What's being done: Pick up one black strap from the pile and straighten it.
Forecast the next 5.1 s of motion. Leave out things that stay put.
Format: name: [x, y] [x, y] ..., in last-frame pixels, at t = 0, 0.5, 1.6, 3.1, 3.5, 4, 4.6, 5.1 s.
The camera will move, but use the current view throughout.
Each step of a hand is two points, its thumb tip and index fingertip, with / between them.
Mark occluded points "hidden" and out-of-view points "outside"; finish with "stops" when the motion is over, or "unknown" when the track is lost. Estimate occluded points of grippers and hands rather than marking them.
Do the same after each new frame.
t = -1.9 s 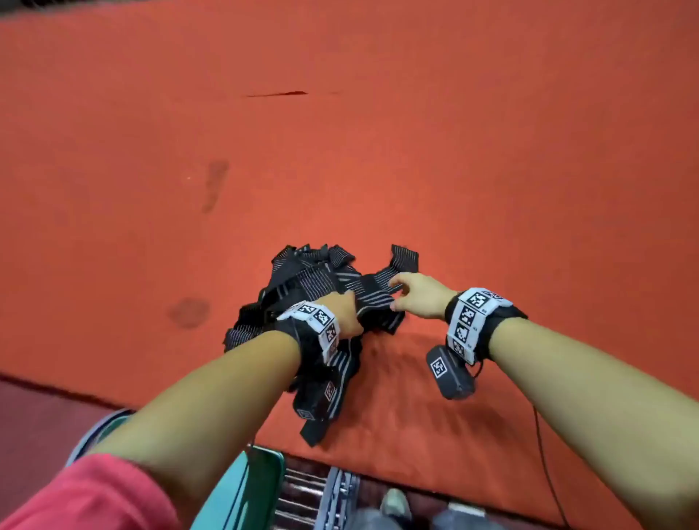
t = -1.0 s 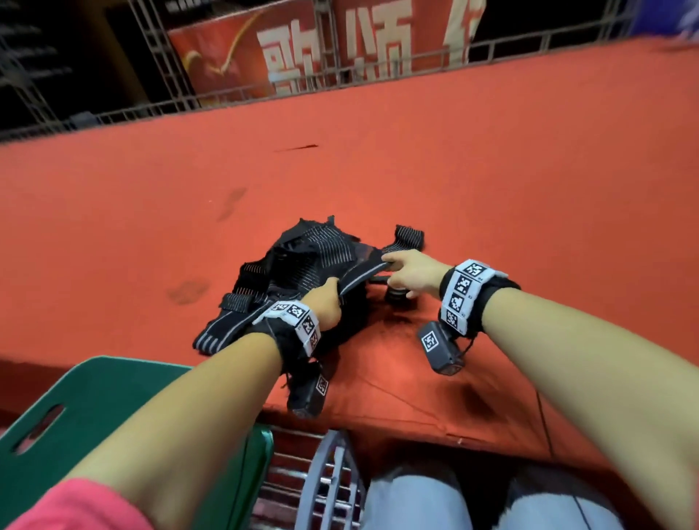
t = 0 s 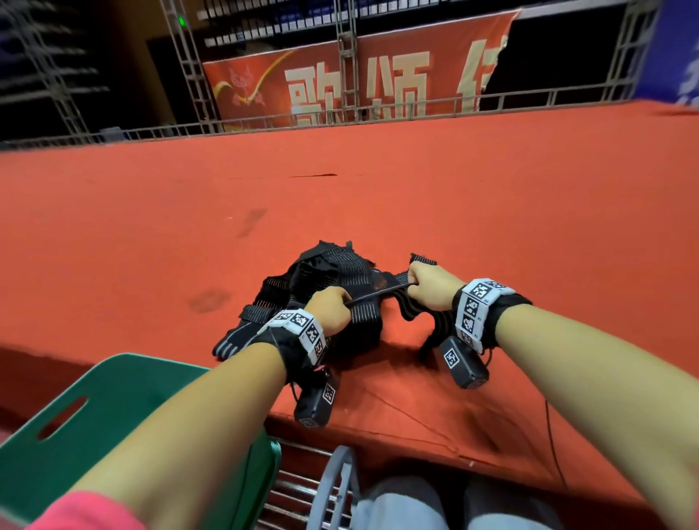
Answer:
black strap with grey stripes: [382, 291] [428, 279] [394, 299] [471, 304] [494, 288] [488, 314] [488, 350] [483, 392]
left hand: [339, 312]/[353, 306] [357, 291]/[377, 289] [347, 328]/[370, 323] [439, 248]/[447, 242] [411, 268]/[417, 250] [394, 335]/[405, 323] [366, 348]/[376, 341] [367, 373]/[368, 359]
right hand: [414, 287]/[415, 285] [480, 282]/[459, 281] [418, 296]/[410, 307] [482, 323]/[483, 324] [549, 316]/[522, 303] [605, 315]/[560, 299] [628, 343]/[589, 341] [616, 388]/[597, 367]

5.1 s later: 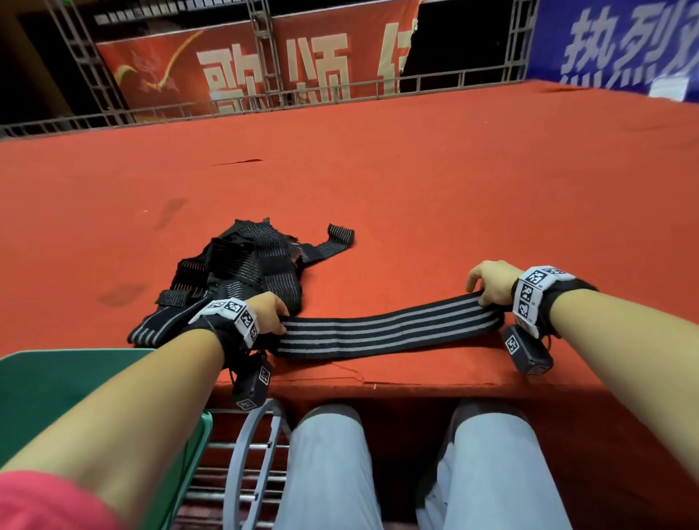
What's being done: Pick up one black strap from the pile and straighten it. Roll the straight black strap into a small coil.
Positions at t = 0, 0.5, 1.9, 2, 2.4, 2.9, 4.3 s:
black strap with grey stripes: [388, 330] [395, 338] [375, 341] stops
left hand: [283, 329]/[285, 318] [298, 338]/[296, 326] [339, 340]/[337, 326] [325, 324]/[323, 313] [229, 267]/[236, 259] [231, 262]/[233, 256] [250, 290]/[251, 257]
right hand: [482, 305]/[470, 292] [504, 304]/[481, 308] [379, 333]/[371, 319] [366, 320]/[359, 306] [291, 265]/[286, 250] [250, 253]/[242, 240] [304, 239]/[297, 242]

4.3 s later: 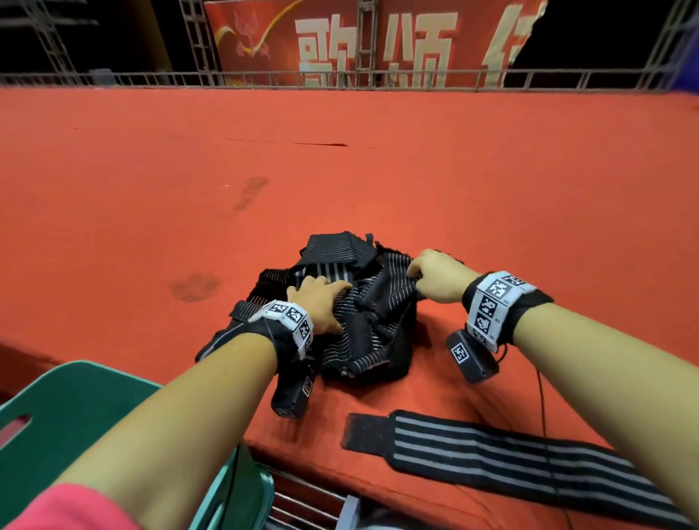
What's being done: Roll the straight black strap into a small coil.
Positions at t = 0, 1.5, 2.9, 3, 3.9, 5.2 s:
black strap with grey stripes: hidden hidden [427, 246] [434, 243] [446, 230] [459, 164]
pile of black straps: [349, 306] [345, 303] [350, 290] [352, 289] [367, 293] [380, 304]
left hand: [343, 331]/[348, 286] [363, 312]/[363, 292] [415, 291]/[412, 288] [415, 292]/[409, 289] [312, 218]/[308, 219] [419, 260]/[395, 234]
right hand: [425, 283]/[411, 281] [393, 292]/[390, 282] [424, 263]/[425, 258] [436, 251]/[449, 263] [488, 229]/[481, 236] [474, 168]/[457, 171]

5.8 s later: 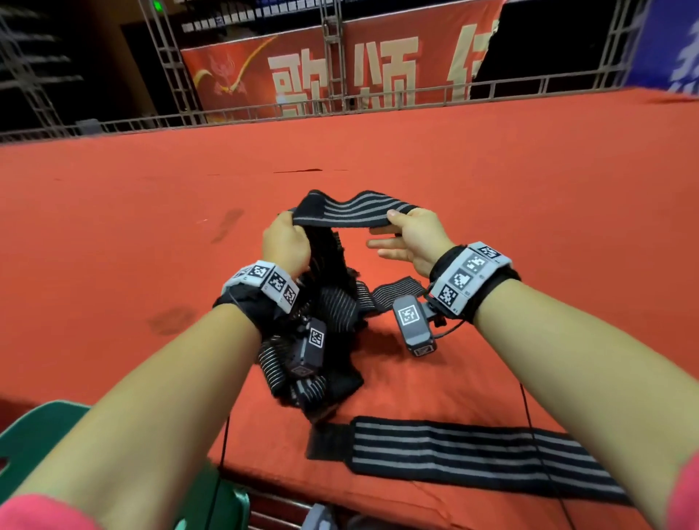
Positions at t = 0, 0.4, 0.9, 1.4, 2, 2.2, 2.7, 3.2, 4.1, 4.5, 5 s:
black strap with grey stripes: [358, 209] [339, 251] [364, 257] [405, 259] [404, 293] [390, 299] [401, 271] [440, 263] [423, 288] [432, 323] [441, 295]
pile of black straps: [322, 317] [321, 322] [326, 324] [332, 323] [305, 317] [299, 314] [296, 316] [289, 310] [301, 314] stops
left hand: [292, 229]/[302, 220] [299, 249]/[305, 253] [348, 264]/[351, 238] [354, 259]/[354, 256] [383, 327]/[379, 300] [379, 320]/[378, 301] [365, 308]/[366, 296] [352, 303]/[350, 297] [387, 286]/[380, 289] [365, 283]/[366, 283] [354, 288]/[356, 286]
right hand: [388, 213]/[378, 218] [370, 252]/[375, 269] [372, 261]/[355, 248] [428, 242]/[414, 239] [428, 288]/[402, 286] [394, 310]/[384, 303] [416, 261]/[409, 267] [446, 244]/[443, 253] [410, 247]/[394, 246] [390, 278]/[382, 269] [439, 246]/[444, 261]

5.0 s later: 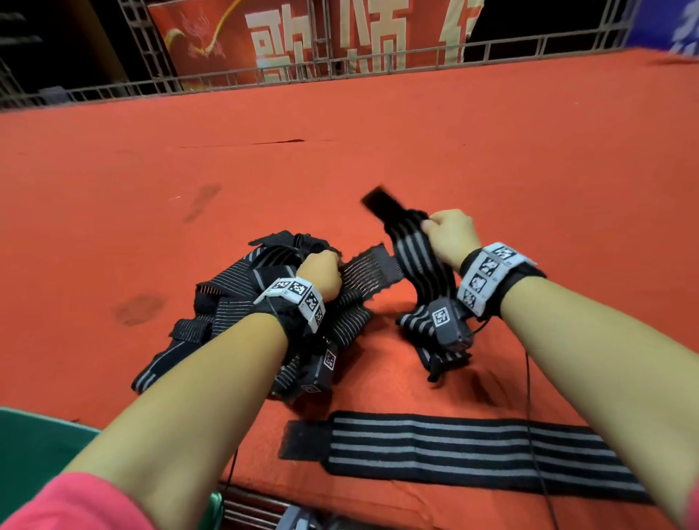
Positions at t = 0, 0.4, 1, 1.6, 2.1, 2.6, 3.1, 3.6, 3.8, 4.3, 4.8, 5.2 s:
black strap with grey stripes: [426, 279] [431, 280] [420, 284] [411, 316] [409, 291] [410, 289] [450, 308] [497, 397] [480, 422] [470, 437] [488, 450] [487, 459]
pile of black straps: [268, 306] [274, 306] [285, 358] stops
left hand: [332, 272]/[335, 270] [338, 263]/[329, 255] [359, 212]/[354, 218] [369, 279]/[363, 271] [379, 236]/[372, 250] [327, 170]/[331, 188] [281, 234]/[286, 253] [328, 355]/[325, 357] [328, 390]/[326, 389] [329, 416]/[327, 413] [402, 459]/[383, 425] [410, 488]/[402, 436]
right hand: [425, 225]/[430, 240] [433, 218]/[438, 231] [406, 237]/[402, 245] [386, 274]/[387, 279] [424, 336]/[416, 322] [463, 358]/[452, 343] [563, 336]/[546, 311] [626, 399]/[609, 377] [605, 420]/[584, 404] [573, 431]/[556, 415] [524, 479]/[502, 416] [532, 501]/[517, 448]

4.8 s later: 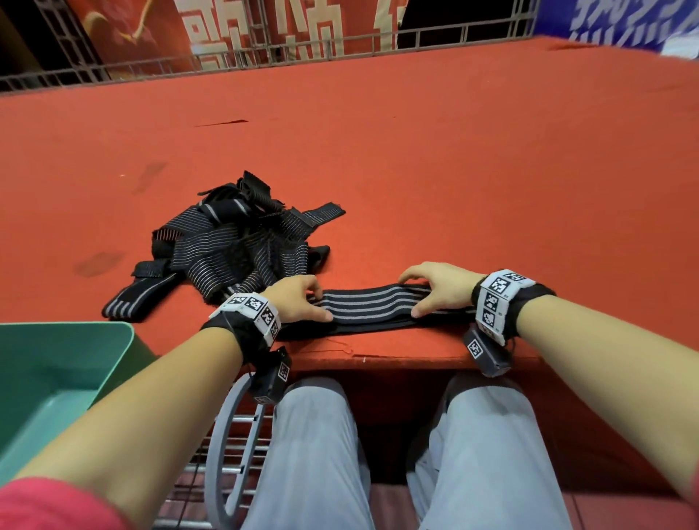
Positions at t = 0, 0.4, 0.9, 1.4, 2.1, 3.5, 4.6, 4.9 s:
black strap with grey stripes: [391, 304] [390, 309] [389, 311] [379, 312] [376, 314] [395, 259] [416, 274] [416, 263]
left hand: [331, 319]/[317, 302] [338, 337]/[331, 306] [338, 332]/[328, 314] [269, 348]/[278, 316] [284, 345]/[286, 316] [339, 227]/[332, 211] [392, 241]/[392, 248] [373, 220]/[365, 216]
right hand: [413, 316]/[402, 285] [419, 328]/[410, 300] [421, 335]/[414, 306] [341, 335]/[338, 307] [337, 340]/[331, 317] [392, 253]/[384, 246] [400, 248]/[396, 238] [415, 259]/[419, 264]

